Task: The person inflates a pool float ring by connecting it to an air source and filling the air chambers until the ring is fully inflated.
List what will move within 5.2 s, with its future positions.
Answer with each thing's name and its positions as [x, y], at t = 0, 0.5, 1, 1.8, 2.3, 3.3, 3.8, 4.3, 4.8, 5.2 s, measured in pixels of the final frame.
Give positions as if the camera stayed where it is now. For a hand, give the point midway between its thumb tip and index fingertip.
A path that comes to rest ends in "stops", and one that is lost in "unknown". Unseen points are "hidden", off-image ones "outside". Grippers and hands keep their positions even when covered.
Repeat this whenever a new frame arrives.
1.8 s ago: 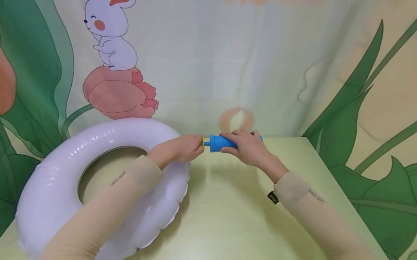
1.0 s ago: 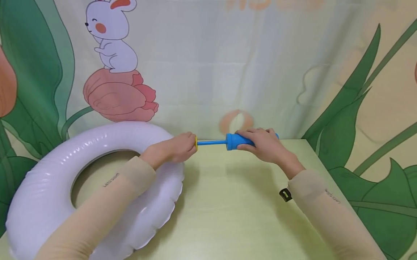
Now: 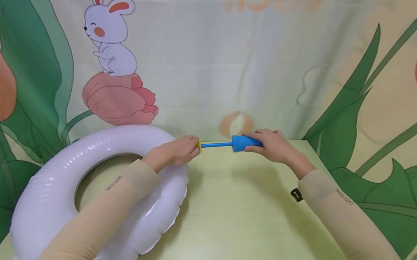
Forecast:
blue and yellow hand pump: [241, 144] [237, 143] [221, 147] [244, 141] [228, 144] [246, 143] [230, 145] [220, 152] [241, 149] [242, 149]
left hand: [193, 148] [195, 147] [199, 149] [188, 147] [198, 147] [193, 152] [196, 151] [199, 155] [193, 153] [190, 153]
right hand: [236, 141] [231, 141] [214, 144] [240, 139] [220, 142] [243, 141] [221, 143] [212, 151] [236, 151] [238, 148]

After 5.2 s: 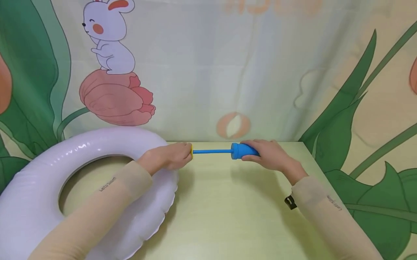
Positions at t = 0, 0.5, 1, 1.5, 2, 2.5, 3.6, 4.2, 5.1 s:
white inflatable swim ring: [88, 198] [95, 197] [98, 195] [95, 196] [93, 195] [99, 192] [93, 195] [99, 196] [87, 196]
blue and yellow hand pump: [238, 151] [225, 151] [219, 151] [243, 150] [236, 146] [219, 149] [240, 148] [219, 152] [243, 148]
left hand: [186, 153] [193, 154] [196, 154] [192, 154] [191, 151] [197, 151] [191, 152] [198, 154] [186, 154]
right hand: [235, 149] [216, 149] [211, 150] [238, 148] [229, 146] [209, 148] [235, 146] [211, 149] [239, 147]

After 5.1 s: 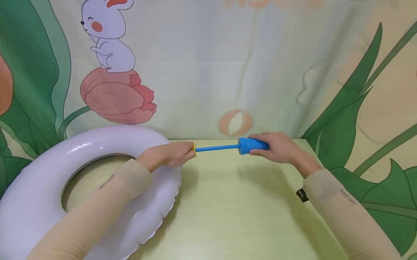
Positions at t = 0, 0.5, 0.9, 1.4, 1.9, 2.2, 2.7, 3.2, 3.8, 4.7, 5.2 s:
white inflatable swim ring: [91, 195] [93, 195] [102, 195] [95, 197] [91, 197] [92, 196] [101, 195] [95, 196] [93, 196] [97, 196] [97, 197]
blue and yellow hand pump: [245, 146] [230, 147] [221, 151] [238, 154] [244, 150] [232, 149] [221, 154] [240, 154] [242, 150] [218, 159] [217, 161]
left hand: [188, 152] [189, 150] [200, 153] [192, 156] [190, 155] [191, 153] [200, 155] [192, 157] [191, 156] [197, 159] [176, 154]
right hand: [241, 144] [221, 145] [213, 149] [232, 152] [238, 148] [224, 147] [213, 152] [233, 152] [235, 147] [209, 154] [210, 157]

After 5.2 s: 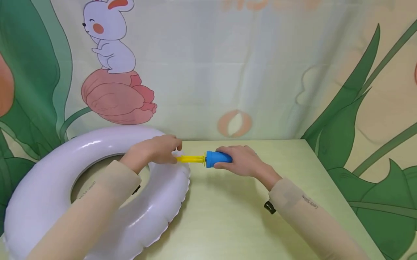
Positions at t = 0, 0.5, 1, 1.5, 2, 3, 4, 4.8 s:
blue and yellow hand pump: [218, 160] [217, 163] [216, 165] [216, 166] [218, 159] [219, 158] [242, 154] [242, 158]
left hand: [177, 153] [169, 158] stops
right hand: [210, 156] [210, 161] [203, 160] [198, 162] [199, 156] [201, 156] [222, 151] [222, 155]

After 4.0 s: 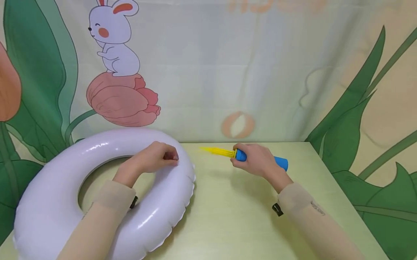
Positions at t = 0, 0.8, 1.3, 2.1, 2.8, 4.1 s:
blue and yellow hand pump: [246, 156] [245, 160] [245, 160] [249, 162] [259, 166] [270, 179]
right hand: [225, 153] [226, 156] [226, 156] [231, 156] [244, 154] [254, 161]

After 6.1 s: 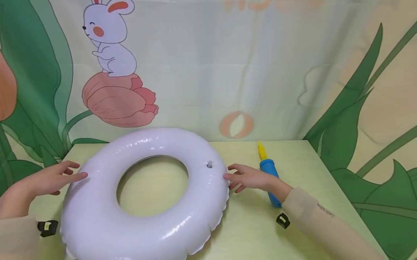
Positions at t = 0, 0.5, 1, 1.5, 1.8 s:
white inflatable swim ring: [147, 194] [147, 194] [151, 192] [151, 187] [151, 180]
left hand: [92, 165] [90, 178] [91, 173] [87, 164] [88, 159]
right hand: [219, 168] [217, 168] [219, 167] [222, 164] [223, 158]

